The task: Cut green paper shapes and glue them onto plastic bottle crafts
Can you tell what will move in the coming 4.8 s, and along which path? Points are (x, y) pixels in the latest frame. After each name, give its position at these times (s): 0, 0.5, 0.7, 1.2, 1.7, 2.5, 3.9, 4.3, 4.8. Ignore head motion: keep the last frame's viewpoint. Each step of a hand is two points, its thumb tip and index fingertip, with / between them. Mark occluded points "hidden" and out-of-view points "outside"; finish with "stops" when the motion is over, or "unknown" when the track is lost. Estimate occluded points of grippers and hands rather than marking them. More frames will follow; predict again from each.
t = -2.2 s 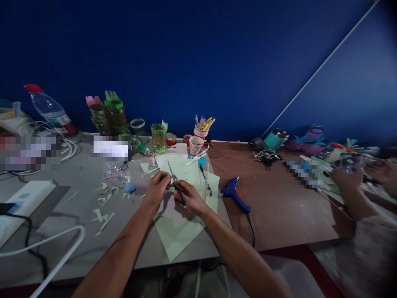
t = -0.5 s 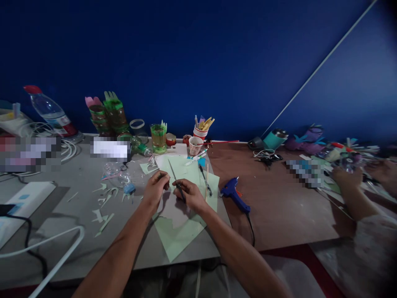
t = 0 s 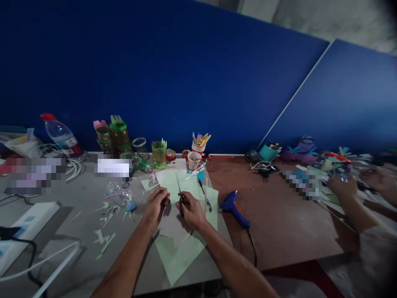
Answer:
black-handled scissors: (181, 195) (183, 194) (182, 193) (184, 194) (187, 192) (189, 192) (189, 191) (186, 192) (176, 201)
small light green paper piece: (168, 197) (167, 195) (166, 195) (167, 192) (165, 193) (172, 195) (180, 203) (178, 201) (171, 202)
left hand: (169, 192)/(167, 194) (169, 191)/(167, 193) (168, 190)/(166, 193) (166, 190)/(161, 191) (167, 193)/(166, 192) (171, 193)/(173, 197) (177, 194)/(176, 205) (178, 196)/(175, 203) (170, 190)/(167, 196)
right hand: (178, 204)/(178, 196) (180, 201)/(180, 194) (180, 201)/(180, 195) (181, 200)/(181, 194) (184, 197)/(185, 191) (185, 196)/(186, 190) (182, 197)/(185, 190) (182, 198)/(183, 193) (176, 211)/(173, 202)

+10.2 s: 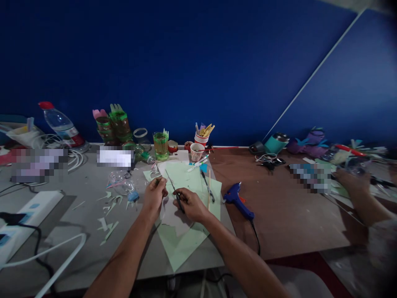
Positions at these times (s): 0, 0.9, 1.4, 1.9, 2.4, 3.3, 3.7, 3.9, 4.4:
right hand: (175, 202)/(173, 196) (176, 198)/(175, 193) (177, 200)/(175, 193) (176, 202)/(173, 197) (175, 202)/(173, 197) (176, 201)/(175, 197) (178, 197)/(177, 189) (180, 195)/(181, 185) (181, 194)/(183, 184)

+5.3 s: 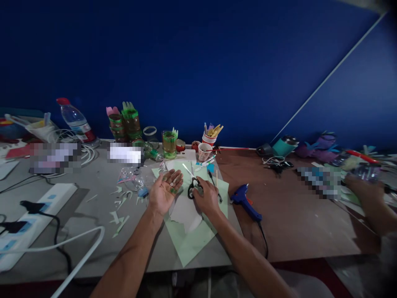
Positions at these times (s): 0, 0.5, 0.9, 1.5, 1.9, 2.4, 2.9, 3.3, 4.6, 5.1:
black-handled scissors: (193, 181) (191, 184) (192, 185) (203, 194) stops
small light green paper piece: (172, 185) (174, 184) (175, 183) (179, 185) (184, 186) (190, 186) (199, 188) (202, 187) hidden hidden
green cut plastic bottle craft: (170, 144) (170, 144) (170, 144) (170, 144) (170, 144) (170, 144) (170, 144) (170, 144) (172, 141) (165, 130)
left hand: (164, 172)/(173, 171) (176, 182)/(173, 176) (177, 184)/(175, 177) (177, 177)/(181, 176) (176, 174)/(188, 177) (182, 177)/(192, 181) (171, 174)/(170, 175) (174, 171)/(171, 171) (179, 146)/(172, 141) (173, 133)/(167, 134)
right hand: (195, 189)/(197, 177) (195, 190)/(195, 182) (195, 191)/(194, 185) (195, 189)/(192, 181) (193, 192)/(187, 183) (193, 191)/(190, 191) (197, 186)/(194, 187) (200, 184)/(197, 185) (195, 186)/(192, 188) (192, 186)/(191, 191)

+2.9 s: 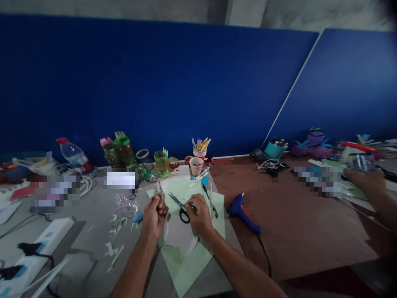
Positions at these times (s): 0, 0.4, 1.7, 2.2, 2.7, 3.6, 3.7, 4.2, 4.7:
small light green paper piece: (192, 206) (193, 206) hidden hidden hidden (188, 199) (188, 200) (184, 201) (187, 203)
green cut plastic bottle craft: (162, 163) (162, 163) (162, 162) (153, 154) (166, 181) (180, 207) (180, 207) (174, 205) (174, 206)
left hand: (162, 196)/(162, 197) (165, 193)/(163, 193) (169, 167)/(162, 162) (161, 156)/(156, 157) (168, 181)/(168, 185) (176, 205)/(181, 200) (177, 208)/(181, 201) (177, 207)/(169, 199) unknown

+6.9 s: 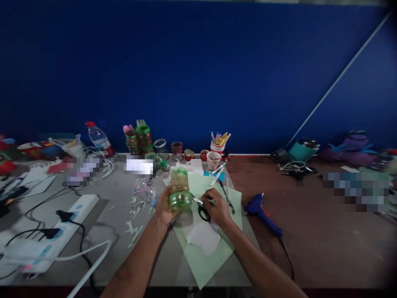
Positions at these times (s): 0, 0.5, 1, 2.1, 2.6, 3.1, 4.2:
green cut plastic bottle craft: (180, 190) (191, 198) (192, 198) (187, 192) (188, 192) (186, 193) (184, 193)
blue hot glue gun: (260, 214) (260, 214) (260, 214) (260, 214) (256, 209) (259, 206) (218, 191)
left hand: (175, 182)/(183, 185) (185, 188)/(196, 192) (186, 188)/(196, 192) (184, 188)/(189, 186) (185, 188)/(188, 187) stops
right hand: (204, 198)/(202, 201) (203, 198)/(201, 199) (204, 197)/(202, 199) (224, 191)/(221, 188) (261, 222)/(263, 209) (260, 211)/(258, 204) (216, 195)/(211, 198)

